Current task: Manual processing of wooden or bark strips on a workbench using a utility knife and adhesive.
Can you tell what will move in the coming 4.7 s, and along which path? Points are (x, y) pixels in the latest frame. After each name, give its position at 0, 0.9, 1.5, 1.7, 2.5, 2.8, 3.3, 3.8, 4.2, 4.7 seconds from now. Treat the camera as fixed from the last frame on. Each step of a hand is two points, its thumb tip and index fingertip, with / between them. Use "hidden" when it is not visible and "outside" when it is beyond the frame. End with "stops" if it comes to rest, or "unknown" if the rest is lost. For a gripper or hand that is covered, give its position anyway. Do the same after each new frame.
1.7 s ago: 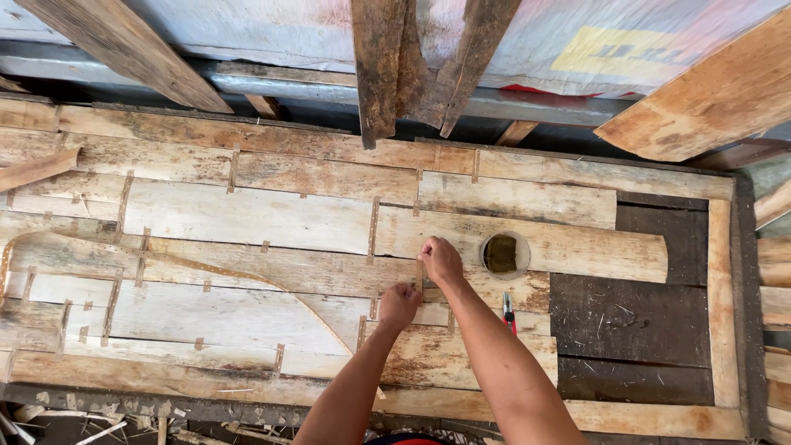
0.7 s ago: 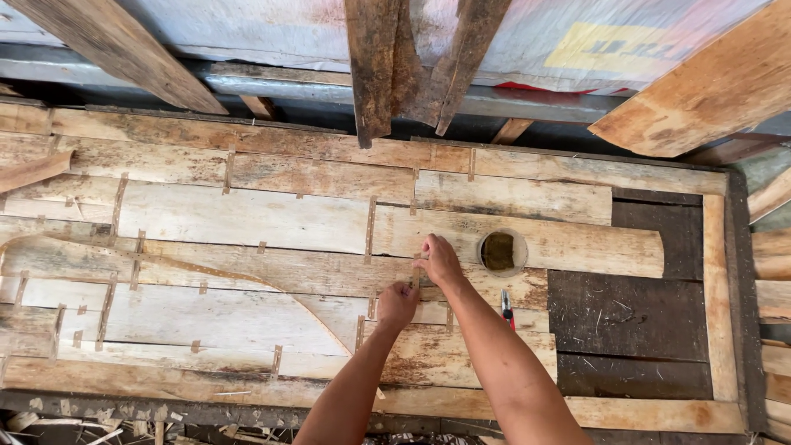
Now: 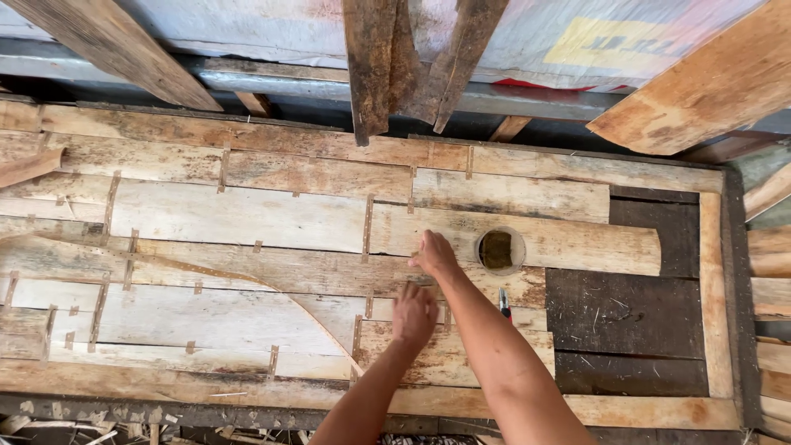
short piece of brown tape: hidden (408, 288) (407, 265) (427, 273) (499, 253) (493, 253) (475, 270) (496, 276) (493, 281) (443, 320)
left hand: (431, 302)/(430, 306) (402, 299)/(397, 297) (403, 277)/(398, 282) (431, 278)/(424, 286) (494, 262)/(485, 275) (491, 262)/(482, 276) (467, 290)/(463, 295) (495, 274)/(490, 287) (488, 289)/(486, 299) (432, 336)/(431, 341)
right hand: (408, 264)/(423, 249) (412, 253)/(428, 249) (421, 260)/(420, 255) (429, 269)/(431, 273) (495, 252)/(530, 242) (484, 256)/(520, 245) (491, 251)/(522, 244) (495, 259)/(533, 248) (495, 259)/(530, 248) (477, 293)/(474, 281)

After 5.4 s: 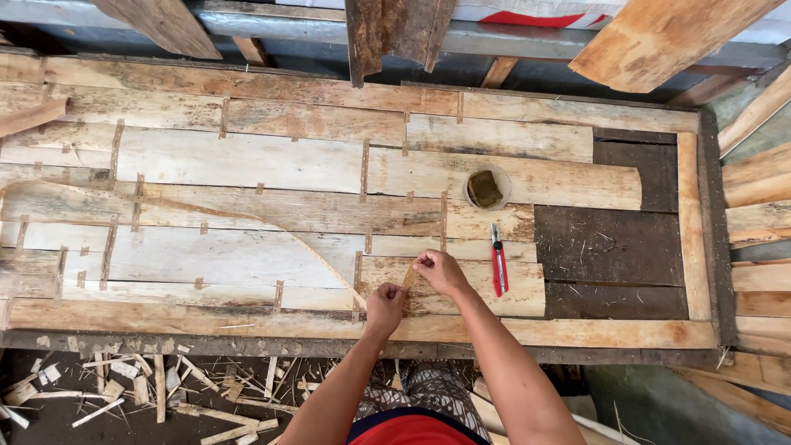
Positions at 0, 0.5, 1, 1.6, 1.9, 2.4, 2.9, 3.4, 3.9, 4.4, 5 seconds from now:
left hand: (404, 288)/(400, 294) (401, 286)/(397, 292) (402, 289)/(399, 293) (403, 290)/(399, 295) (403, 290)/(399, 294) (406, 287)/(399, 296) (412, 284)/(407, 288) (435, 304)/(431, 300) (385, 294)/(382, 291) (373, 284)/(370, 281) (360, 288)/(355, 291)
right hand: (414, 267)/(418, 266) (405, 259)/(409, 259) (403, 260)/(408, 258) (405, 256)/(414, 253) (403, 256)/(414, 253) (399, 265)/(414, 253) (398, 267)/(416, 249) (399, 265)/(415, 251) (402, 269)/(417, 253) (405, 257)/(420, 252) (395, 307)/(405, 308)

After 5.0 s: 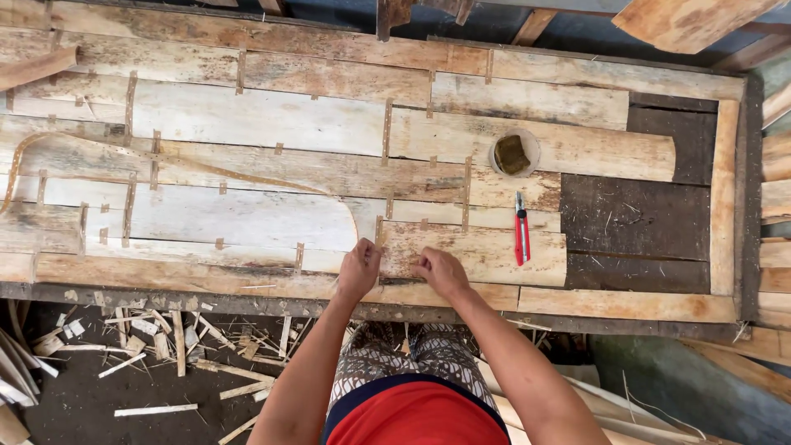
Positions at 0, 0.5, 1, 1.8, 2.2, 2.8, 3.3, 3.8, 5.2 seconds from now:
red utility knife: (522, 229) (522, 229) (522, 229) (522, 229) (517, 225) (463, 245) (450, 251) (448, 252) (395, 293)
left hand: (378, 249)/(373, 252) (385, 277)/(378, 277) (384, 273)/(378, 277) (394, 284)/(395, 277) (410, 304)/(401, 278) (413, 301)/(405, 276) (400, 301)/(397, 279) (375, 302)/(378, 279) (378, 302)/(373, 278)
right hand: (412, 270)/(422, 272) (410, 284)/(422, 279) (421, 299)/(420, 286) (446, 273)/(450, 277) (512, 237)/(525, 223) (458, 251)/(463, 250) (433, 266)/(449, 256) (435, 267)/(451, 255) (397, 305)/(402, 286)

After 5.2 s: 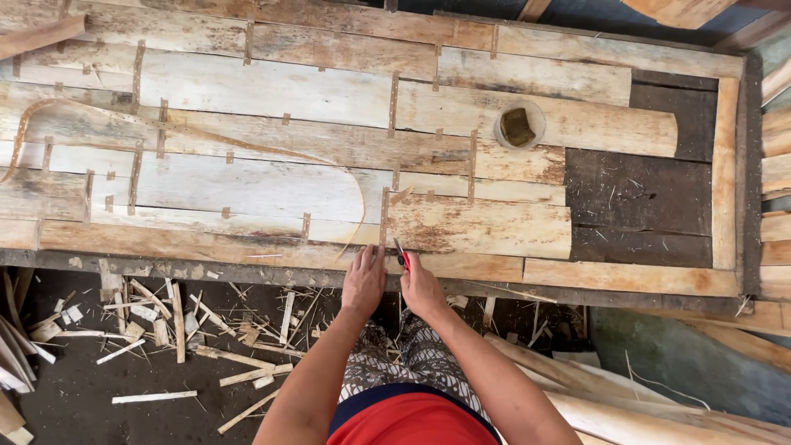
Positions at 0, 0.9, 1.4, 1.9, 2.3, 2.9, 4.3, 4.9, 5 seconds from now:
red utility knife: (403, 258) (384, 269) (398, 267) (407, 254) (407, 252) (406, 252) (417, 251) stops
right hand: (405, 270)/(409, 253) (392, 289)/(399, 255) (403, 277)/(405, 259) (411, 260)/(408, 247) (410, 258)/(408, 245) (411, 258)/(408, 243) (424, 256)/(420, 244) stops

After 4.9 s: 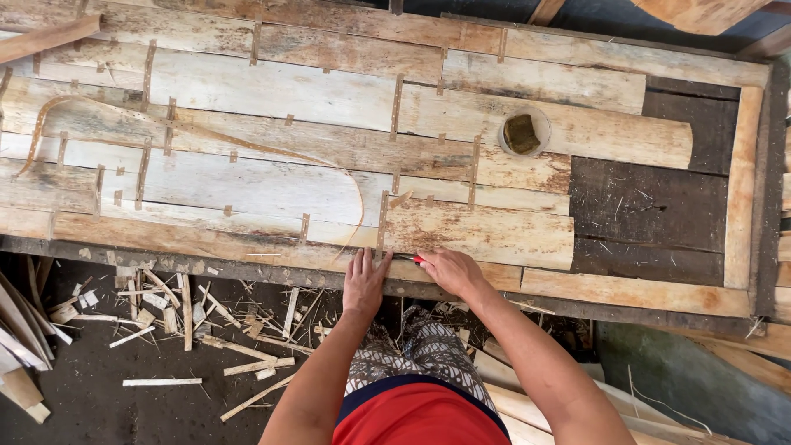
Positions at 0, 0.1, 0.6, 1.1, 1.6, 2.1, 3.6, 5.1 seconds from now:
red utility knife: (418, 258) (420, 259) (428, 261) (437, 262) (449, 264) (448, 264) (447, 263) (439, 260)
left hand: (375, 279)/(390, 248) (374, 280)/(390, 248) (369, 281)/(389, 249) (370, 282)/(389, 250) (371, 280)/(389, 249) (408, 283)/(411, 255) (393, 254)/(392, 249) (405, 281)/(405, 251)
right hand: (425, 265)/(420, 253) (426, 265)/(422, 254) (435, 267)/(430, 254) (443, 268)/(437, 254) (454, 272)/(447, 256) (453, 271)/(448, 254) (450, 270)/(450, 254) (445, 266)/(443, 253)

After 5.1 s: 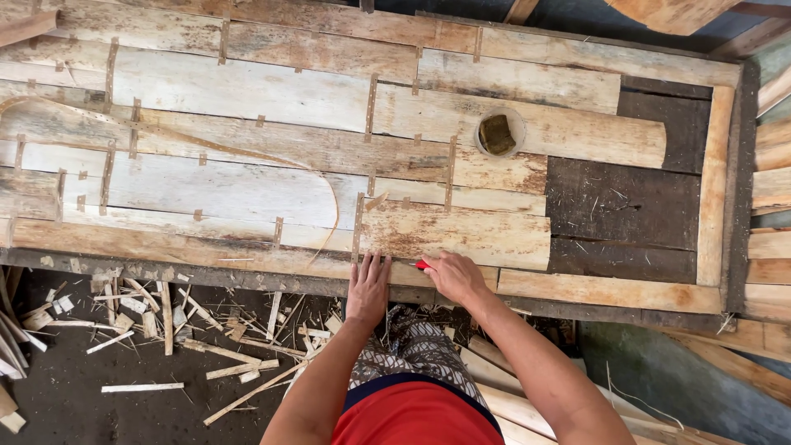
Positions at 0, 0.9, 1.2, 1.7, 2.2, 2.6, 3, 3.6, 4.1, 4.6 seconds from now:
red utility knife: (420, 263) (447, 263) (431, 254) (411, 257) (385, 266) (371, 275) (367, 282) (368, 282) (388, 260) (394, 259)
left hand: (387, 285)/(387, 255) (386, 286)/(386, 259) (382, 281)/(384, 271) (371, 281)/(363, 255) (357, 282)/(352, 257) (353, 284)/(349, 257) (354, 287)/(354, 258) (352, 290)/(353, 258) (349, 288)/(363, 256) (361, 267)/(353, 258)
right hand: (426, 270)/(425, 256) (452, 265)/(446, 259) (436, 259)/(433, 249) (415, 264)/(415, 252) (394, 281)/(393, 256) (377, 291)/(380, 260) (372, 300)/(374, 265) (378, 302)/(375, 268) (389, 276)/(400, 251) (396, 275)/(404, 247)

